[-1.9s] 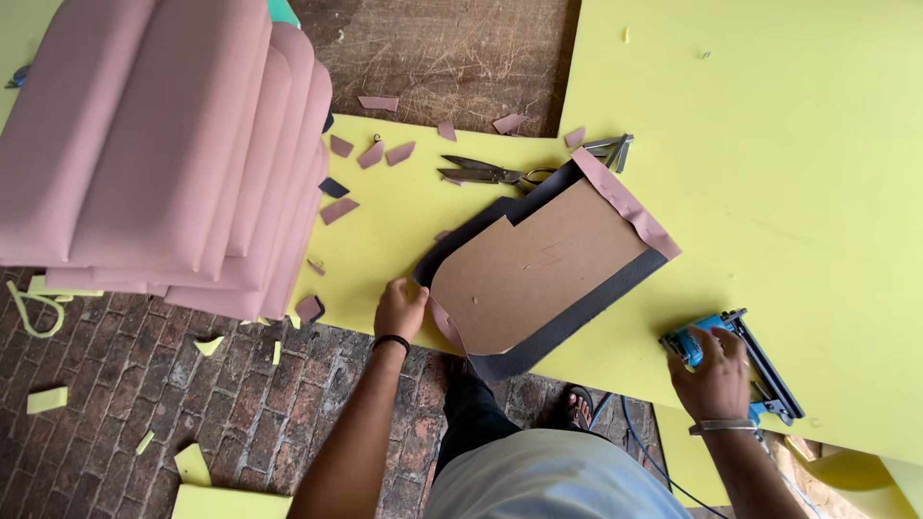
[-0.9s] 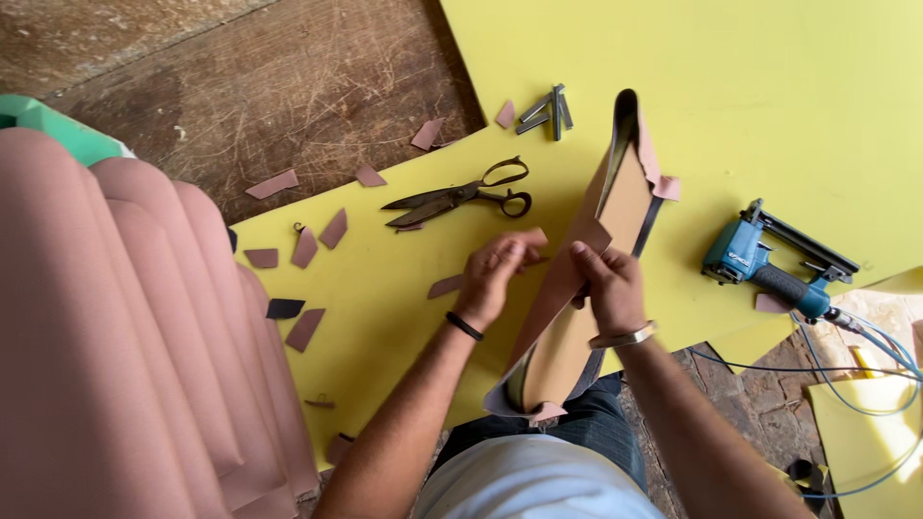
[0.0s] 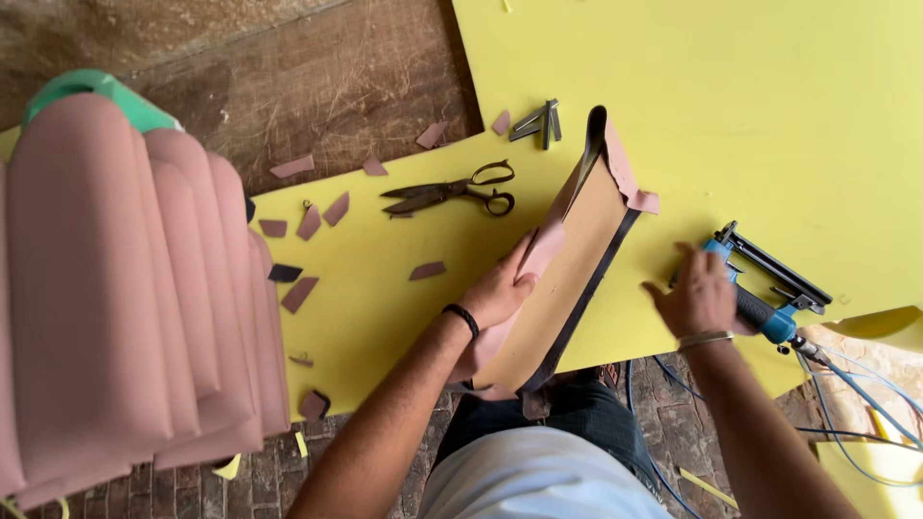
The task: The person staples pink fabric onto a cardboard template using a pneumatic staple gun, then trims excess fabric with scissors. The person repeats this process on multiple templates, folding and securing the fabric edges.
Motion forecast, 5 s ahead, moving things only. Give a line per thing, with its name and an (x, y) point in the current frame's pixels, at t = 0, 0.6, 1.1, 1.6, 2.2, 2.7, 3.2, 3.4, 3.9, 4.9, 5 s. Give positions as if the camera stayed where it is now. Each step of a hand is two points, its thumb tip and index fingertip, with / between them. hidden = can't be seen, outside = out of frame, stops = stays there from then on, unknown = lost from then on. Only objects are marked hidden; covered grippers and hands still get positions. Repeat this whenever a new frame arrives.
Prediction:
board template with pink fabric: (565, 267) (561, 257) (549, 253) (450, 238) (493, 283) (516, 293) (469, 291) (469, 295) (479, 302) (494, 280) (504, 231)
blue pneumatic staple gun: (753, 288) (620, 291) (633, 263) (717, 274) (717, 274) (717, 274) (717, 274) (717, 274) (720, 287) (635, 273) (664, 258)
left hand: (534, 279)/(529, 229) (529, 274)/(521, 219) (518, 277)/(507, 236) (470, 299)/(472, 280) (542, 272)/(515, 202) (532, 261)/(546, 227) (531, 190)/(557, 205) (549, 208)/(557, 211) (534, 243)/(541, 214) (534, 232)/(542, 188) (515, 183)/(515, 132)
right hand: (642, 301)/(689, 255) (616, 320)/(617, 292) (619, 287)/(632, 263) (600, 251)/(574, 237) (563, 222)/(559, 204) (570, 205)/(561, 242) (547, 222)/(534, 237) (547, 229)/(534, 238) (661, 307)/(743, 277) (597, 294)/(610, 269) (617, 280)/(628, 255)

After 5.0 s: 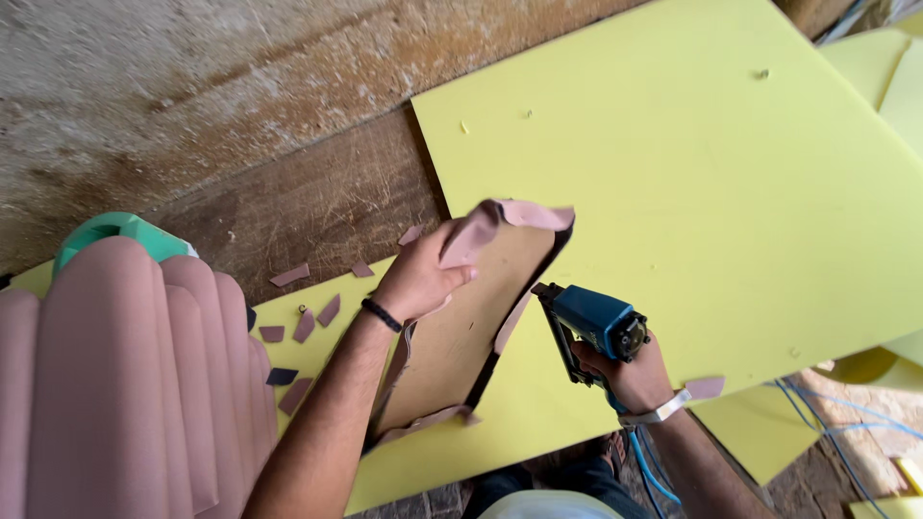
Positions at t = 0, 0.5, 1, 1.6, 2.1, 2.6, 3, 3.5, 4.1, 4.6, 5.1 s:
board template with pink fabric: (469, 314) (499, 255) (502, 253) (504, 244) (507, 266) (501, 247) (505, 264) (501, 241) (519, 242) (522, 262) (519, 247)
blue pneumatic staple gun: (594, 326) (553, 296) (539, 311) (541, 283) (551, 258) (530, 300) (552, 259) (546, 283) (559, 297) (573, 277) (550, 316)
left hand: (471, 273)/(468, 231) (404, 219)/(470, 194) (461, 210)/(489, 174) (489, 228)/(493, 151) (487, 247)/(495, 172) (488, 223)/(482, 157) (490, 233)/(487, 163) (454, 231)/(483, 173) (505, 236)/(501, 166) (509, 245)/(507, 170) (468, 225)/(495, 183)
right hand: (576, 348)/(585, 324) (553, 320)/(563, 295) (543, 334)/(534, 312) (557, 312)/(553, 279) (565, 296)/(562, 260) (545, 330)/(542, 312) (565, 290)/(565, 250) (554, 313)/(558, 290) (571, 319)/(576, 296) (588, 308)/(590, 288) (568, 340)/(576, 328)

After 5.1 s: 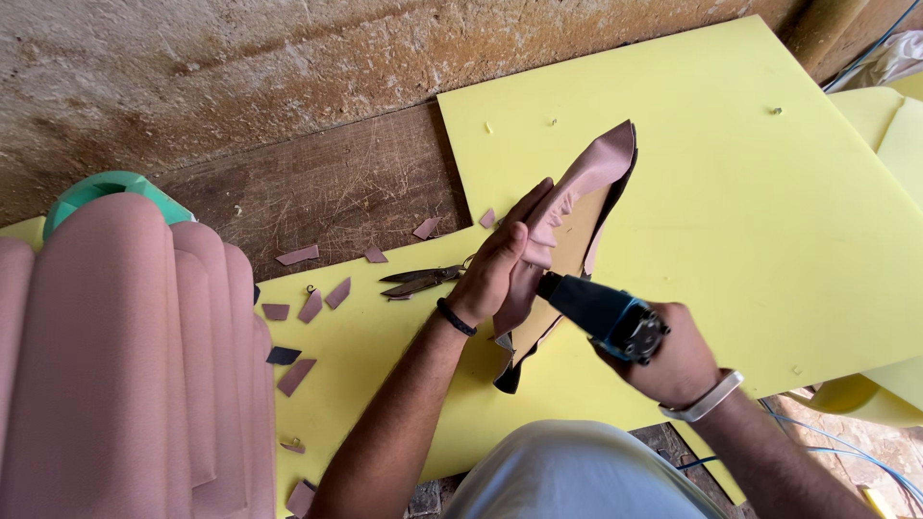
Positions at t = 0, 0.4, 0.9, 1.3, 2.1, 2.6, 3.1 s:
board template with pink fabric: (565, 248) (570, 242) (566, 261) (564, 259) (570, 226) stops
blue pneumatic staple gun: (606, 314) (604, 308) (639, 268) (633, 274) (624, 290) (616, 289) (617, 287)
left hand: (521, 221)/(544, 185) (549, 228)/(548, 172) (564, 238)/(554, 165) (563, 276)/(547, 182) (559, 231)/(543, 179) (553, 262)/(524, 189) (548, 266)/(523, 193)
right hand: (597, 343)/(605, 331) (600, 335)/(615, 329) (614, 297)/(611, 255) (622, 310)/(628, 294) (619, 317)/(612, 268) (611, 316)/(606, 269) (613, 313)/(612, 280)

